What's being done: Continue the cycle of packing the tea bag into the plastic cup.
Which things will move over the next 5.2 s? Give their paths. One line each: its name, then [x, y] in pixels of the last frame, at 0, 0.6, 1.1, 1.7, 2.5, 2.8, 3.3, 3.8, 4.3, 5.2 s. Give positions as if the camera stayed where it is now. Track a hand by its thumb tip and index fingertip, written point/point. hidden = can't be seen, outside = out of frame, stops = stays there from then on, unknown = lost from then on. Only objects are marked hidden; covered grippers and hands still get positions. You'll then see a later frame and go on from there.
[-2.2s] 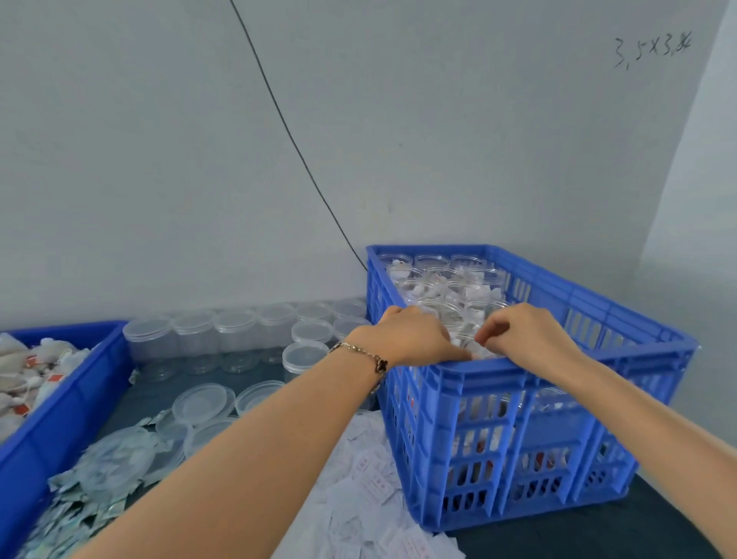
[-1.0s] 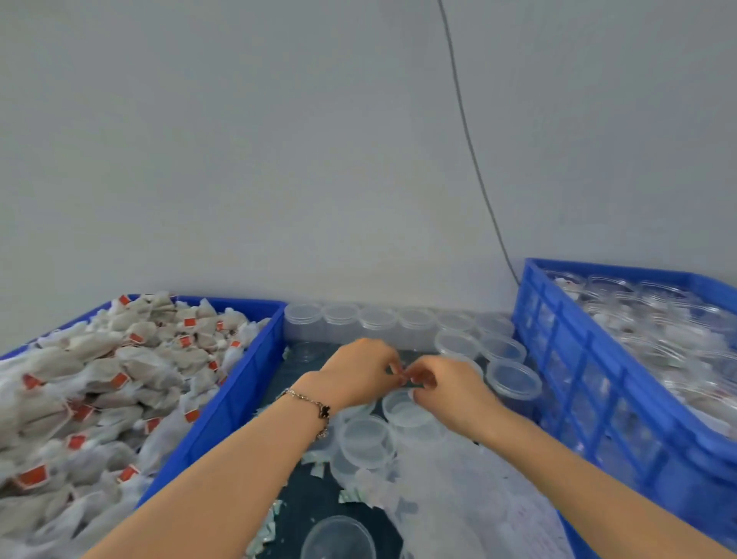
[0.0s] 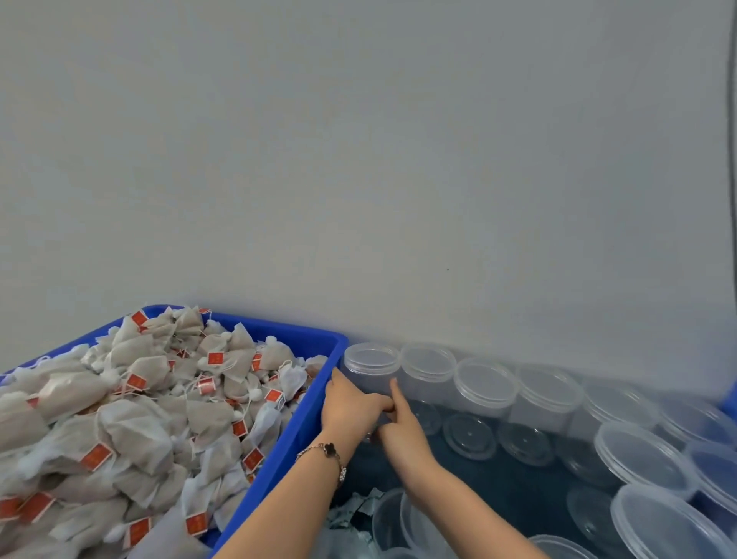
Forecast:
clear plastic jar: [372, 380] [391, 527] outside outside outside outside outside outside outside [34, 496]
translucent jar lid: [372, 357] [413, 503] outside outside outside outside outside stops
left hand: [389, 398]/[337, 365] outside/[364, 442] outside outside outside outside outside outside/[64, 481] [29, 484]/outside [73, 534]/[20, 416]
right hand: [377, 434]/[392, 377] [457, 517]/[472, 457] outside outside outside outside/[627, 448] outside [330, 486]/[295, 476] [250, 421]/[241, 403] [159, 326]/[165, 333]

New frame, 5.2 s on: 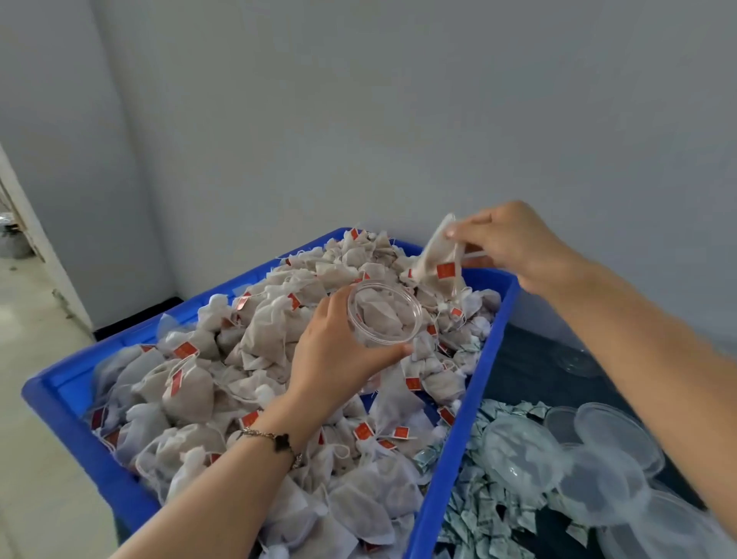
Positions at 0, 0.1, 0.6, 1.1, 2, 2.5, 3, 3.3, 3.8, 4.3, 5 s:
clear plastic jar: [382, 323] [383, 320] [365, 317] [380, 331] [358, 308] [365, 311] [373, 314] [380, 319] [378, 325] [452, 322] [616, 478]
white tea bag with red tag: [439, 263] [419, 257] hidden hidden hidden hidden hidden hidden hidden hidden hidden
white tea bag with red tag: hidden hidden hidden hidden [412, 347] [401, 286] [372, 316] [378, 321] [377, 327] [450, 325] hidden
white tea bag with red tag: hidden hidden hidden hidden hidden hidden hidden hidden [423, 299] [500, 248] [606, 464]
left hand: [416, 347]/[360, 276] [416, 342]/[359, 278] [400, 338]/[336, 275] [414, 349]/[353, 290] [398, 325]/[325, 272] [404, 328]/[331, 275] [410, 333]/[343, 272] [413, 338]/[349, 274] [412, 345]/[347, 281] [502, 354]/[434, 274] [685, 536]/[602, 410]
right hand: [449, 232]/[447, 238] [422, 237]/[414, 236] [365, 317]/[361, 309] [430, 259]/[433, 255] [417, 342]/[421, 346] [403, 274]/[397, 278] [424, 343]/[432, 319] [413, 335]/[409, 312] [431, 299]/[426, 289] [508, 266]/[524, 257] [717, 540]/[680, 518]

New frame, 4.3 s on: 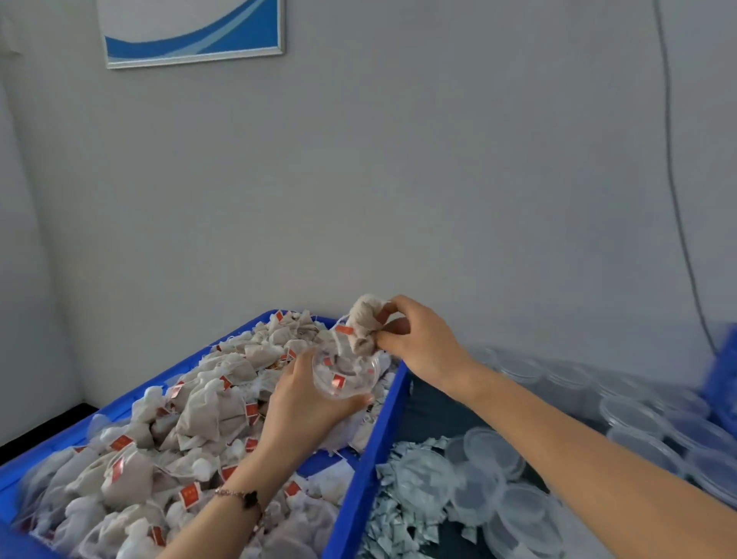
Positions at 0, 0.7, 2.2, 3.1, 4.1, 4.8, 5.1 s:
clear plastic jar: [344, 378] [463, 471] [495, 512] outside outside outside outside
white tea bag with red tag: [360, 325] [448, 458] [472, 490] outside hidden hidden hidden
small green desiccant sachet: hidden hidden [483, 510] outside hidden hidden hidden
left hand: [376, 394]/[331, 345] [489, 491]/[446, 422] [522, 552]/[480, 446] outside outside outside outside
right hand: [369, 336]/[373, 329] [525, 497]/[508, 491] [635, 487]/[621, 482] outside outside outside outside

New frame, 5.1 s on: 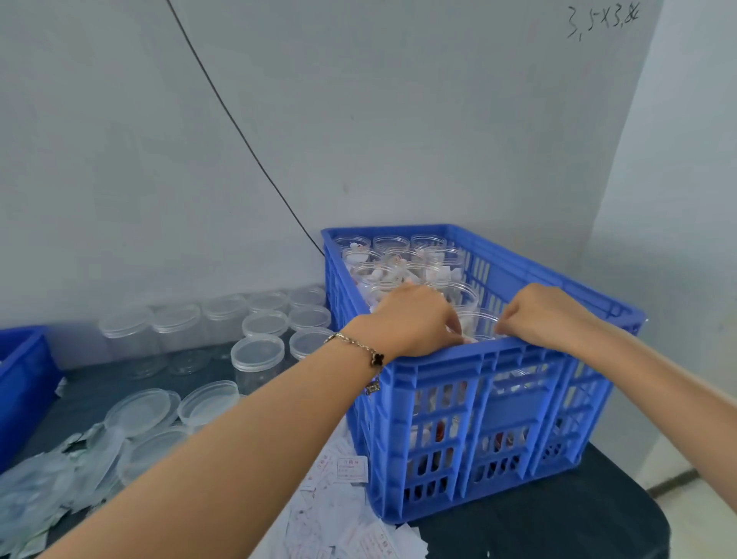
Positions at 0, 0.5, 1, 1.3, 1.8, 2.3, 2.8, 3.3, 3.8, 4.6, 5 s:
clear plastic jar: [259, 373] [259, 373] [259, 373] [259, 373] [225, 345] [78, 485] [30, 507] outside outside outside outside
translucent jar lid: [257, 352] [257, 352] [257, 352] [257, 352] [236, 327] [113, 456] [80, 481] [121, 376] [131, 459] [137, 451] [137, 451]
left hand: [467, 333]/[458, 328] [392, 301]/[392, 305] [238, 363]/[240, 364] [259, 392]/[223, 359] [258, 355]/[236, 314] [115, 530]/[103, 416] [70, 550]/[84, 434] [12, 519]/[44, 428] [23, 470]/outside outside outside
right hand: [514, 329]/[528, 336] [467, 296]/[448, 296] [257, 392]/[257, 391] [255, 406]/[280, 374] [250, 392]/[250, 346] [12, 493]/[132, 431] [40, 545]/[18, 428] [114, 439]/[49, 379] [73, 515]/[99, 415] outside outside

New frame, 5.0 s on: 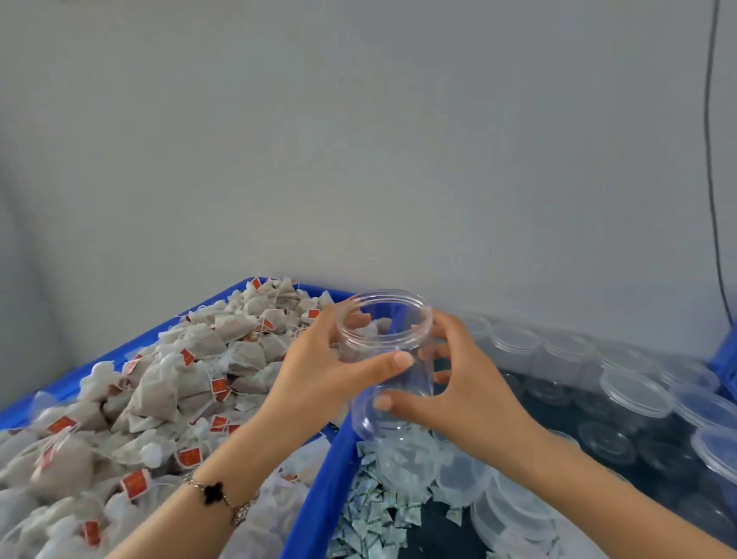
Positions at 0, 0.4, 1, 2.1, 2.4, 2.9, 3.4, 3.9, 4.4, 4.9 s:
clear plastic jar: [389, 367] [460, 399] [448, 396] [445, 401] [444, 398] [440, 406] [445, 405] [446, 405] [442, 414] [444, 416]
white tea bag with red tag: hidden hidden hidden [441, 332] [441, 400] [442, 422] [445, 418] [442, 424] [439, 436] [439, 441]
white tea bag with red tag: hidden hidden hidden hidden hidden [358, 346] [438, 335] [455, 389] [446, 418] [447, 418]
white tea bag with red tag: hidden hidden hidden hidden hidden hidden hidden hidden [353, 360] [333, 357]
left hand: [413, 370]/[379, 301] [445, 397]/[441, 357] [345, 338]/[352, 330] [437, 291]/[453, 295] [453, 353]/[474, 349] [357, 354]/[365, 340] [429, 303]/[446, 294] [442, 374]/[456, 373] [339, 358]/[348, 358] [336, 334]/[348, 339]
right hand: [374, 397]/[406, 322] [444, 422]/[477, 360] [449, 412]/[465, 367] [437, 405]/[460, 357] [441, 414]/[457, 364] [439, 407]/[455, 369] [438, 422]/[458, 368] [439, 423]/[460, 367] [437, 421]/[455, 377] [441, 444]/[456, 384]

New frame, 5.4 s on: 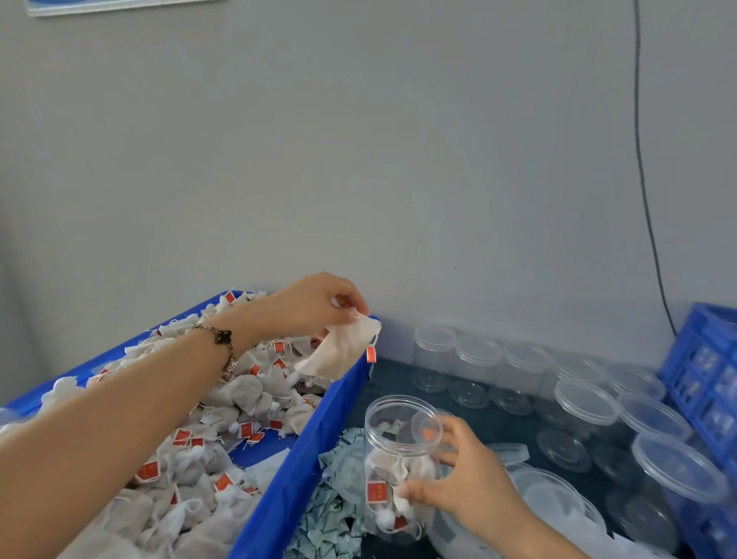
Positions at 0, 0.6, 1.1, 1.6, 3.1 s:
clear plastic jar: [402, 468] [425, 536] outside outside outside
white tea bag with red tag: [394, 505] outside outside outside outside
white tea bag with red tag: [403, 470] [429, 541] hidden hidden hidden
white tea bag with red tag: [341, 348] [420, 477] [398, 536] [431, 532] outside
left hand: [355, 310]/[365, 315] [406, 443]/[426, 438] [396, 536]/[386, 516] [477, 482]/[495, 481] [361, 502]/[351, 505]
right hand: [388, 500]/[417, 413] outside/[448, 474] outside/[403, 520] outside/[452, 511] outside/[510, 550]

